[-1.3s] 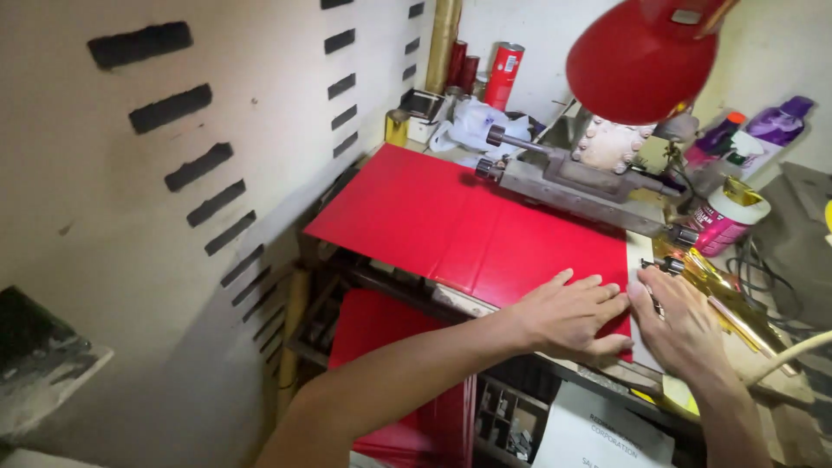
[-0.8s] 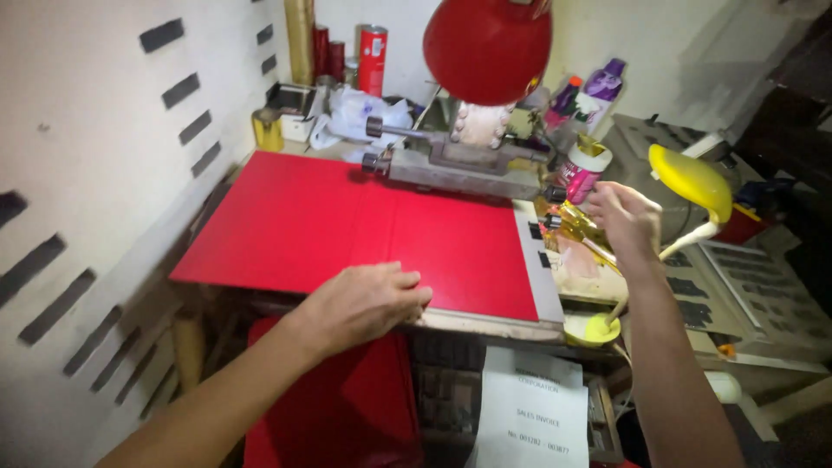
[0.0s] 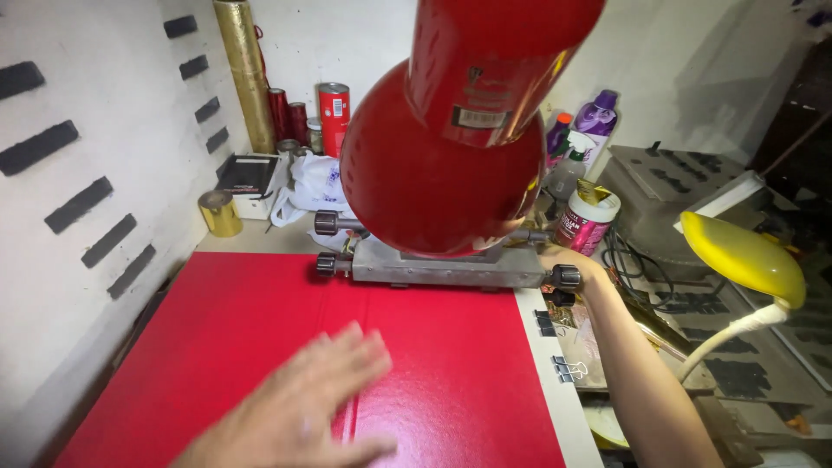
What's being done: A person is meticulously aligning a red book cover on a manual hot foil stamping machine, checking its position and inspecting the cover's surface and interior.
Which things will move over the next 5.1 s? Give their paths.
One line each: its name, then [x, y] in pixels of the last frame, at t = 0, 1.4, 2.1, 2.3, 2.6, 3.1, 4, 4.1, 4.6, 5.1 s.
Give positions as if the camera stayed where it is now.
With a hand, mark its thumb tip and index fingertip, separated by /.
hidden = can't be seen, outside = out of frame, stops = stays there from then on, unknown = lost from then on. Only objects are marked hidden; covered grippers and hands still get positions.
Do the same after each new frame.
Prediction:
red book cover: [325, 371] [303, 360] [307, 358] [305, 365] [303, 363] [304, 360] [302, 355] [302, 356] [306, 357] [322, 360]
stamping press lever with black grip: hidden hidden hidden hidden hidden hidden [644, 7] [622, 38] [611, 61] hidden
left hand: [393, 449]/[392, 351] [452, 394]/[427, 321] [454, 394]/[427, 322] [454, 397]/[427, 323] [453, 397]/[427, 323] [455, 397]/[429, 323] [450, 392]/[426, 320] [451, 393]/[426, 319] [451, 392]/[426, 321] [223, 439]/[282, 368]
right hand: [512, 264]/[516, 246] [550, 149]/[545, 137] [557, 293]/[547, 283] [564, 278]/[558, 289] [562, 284]/[558, 287] [578, 223]/[574, 246] outside/[637, 14] outside outside [531, 43]/[547, 5]

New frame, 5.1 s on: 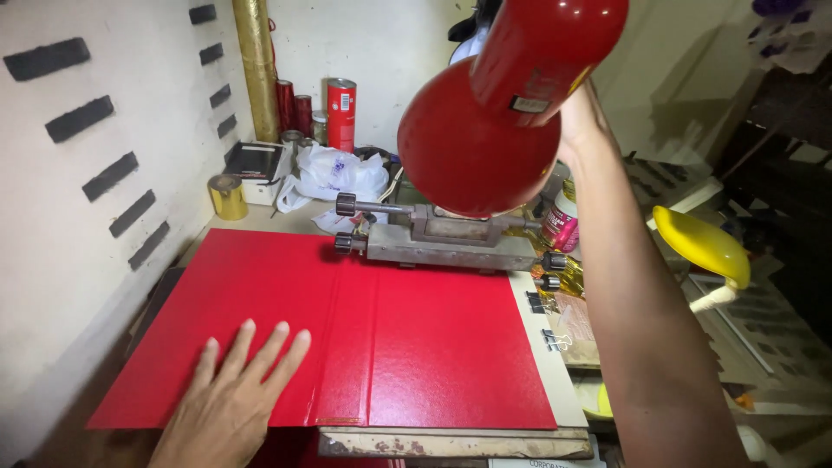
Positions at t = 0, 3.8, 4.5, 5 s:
red book cover: [335, 331] outside outside outside
left hand: [241, 403]/[302, 336] outside outside outside
right hand: [538, 54]/[551, 23] outside outside outside/[401, 465]

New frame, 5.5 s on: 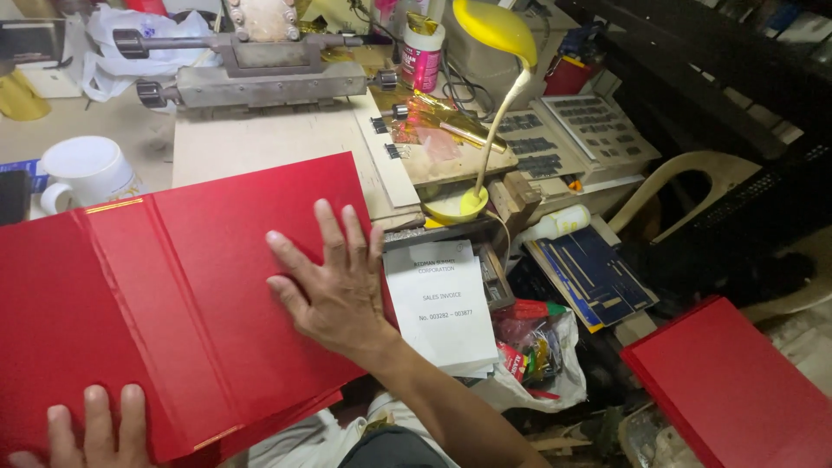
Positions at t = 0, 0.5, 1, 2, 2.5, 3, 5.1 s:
red book cover: [162, 319] [164, 323] [168, 325] [177, 325] [163, 302] [149, 279] [156, 187]
left hand: [143, 419]/[131, 388] [131, 432]/[137, 386] [127, 428]/[134, 386] [171, 408]/[140, 379] unknown
right hand: [270, 280]/[270, 237] [294, 318]/[261, 303] [313, 312]/[284, 292] [344, 320]/[334, 296] [429, 98]/[423, 132] [405, 115]/[402, 108] unknown

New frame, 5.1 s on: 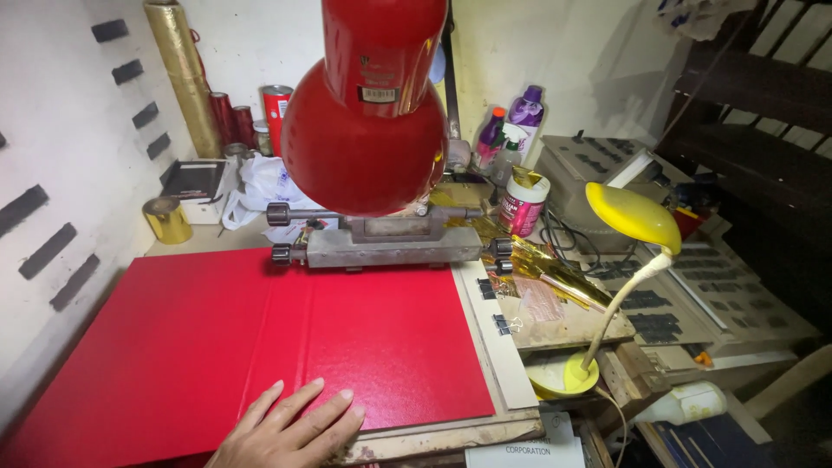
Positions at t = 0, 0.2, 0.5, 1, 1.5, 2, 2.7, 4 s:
red book cover: [273, 351] [274, 354] [275, 356] [287, 358] [300, 348] [321, 349] [307, 349] [273, 366]
left hand: outside/[358, 411] [346, 448]/[352, 412] [342, 457]/[356, 417] [352, 456]/[367, 417] outside/[365, 428] outside/[366, 422] outside/[366, 422] [464, 452]/[485, 368]

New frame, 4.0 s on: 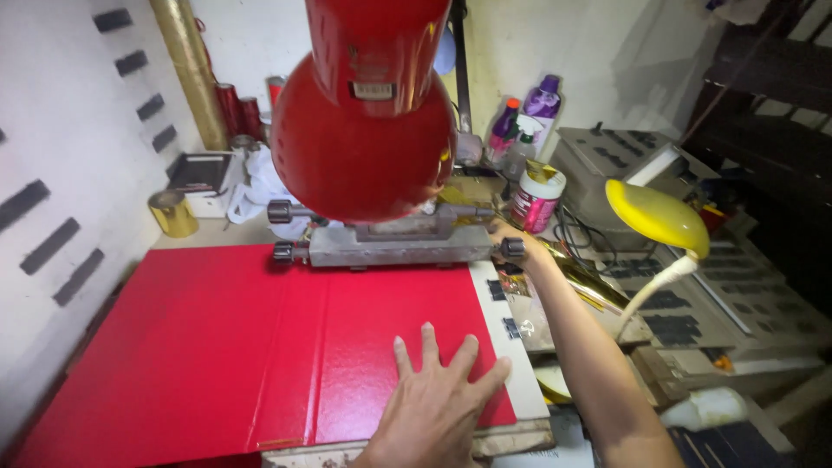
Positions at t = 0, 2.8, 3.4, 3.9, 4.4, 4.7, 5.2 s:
red book cover: [286, 354] [293, 355] outside outside outside outside outside
left hand: [480, 446]/[503, 362] outside/[350, 377] outside outside outside outside outside

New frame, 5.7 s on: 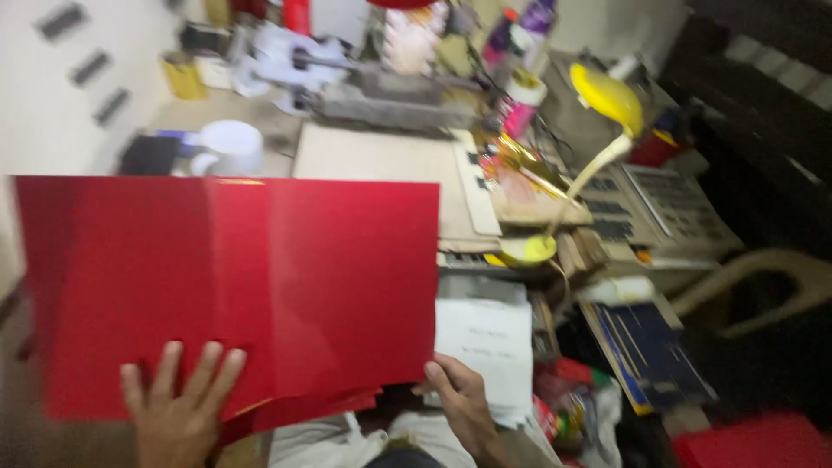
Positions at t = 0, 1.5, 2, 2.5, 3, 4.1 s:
red book cover: [239, 299] [255, 299] [256, 301] [251, 299] [254, 294] [260, 297]
left hand: [214, 386]/[237, 356] [224, 383]/[244, 351] [238, 371]/[244, 350] [220, 386]/[240, 355] [244, 401]/[239, 358] [214, 387]/[247, 356]
right hand: [429, 365]/[419, 358] [373, 334]/[380, 301] [349, 325]/[344, 292] [376, 320]/[360, 293] [381, 332]/[378, 304] [383, 388]/[390, 344]

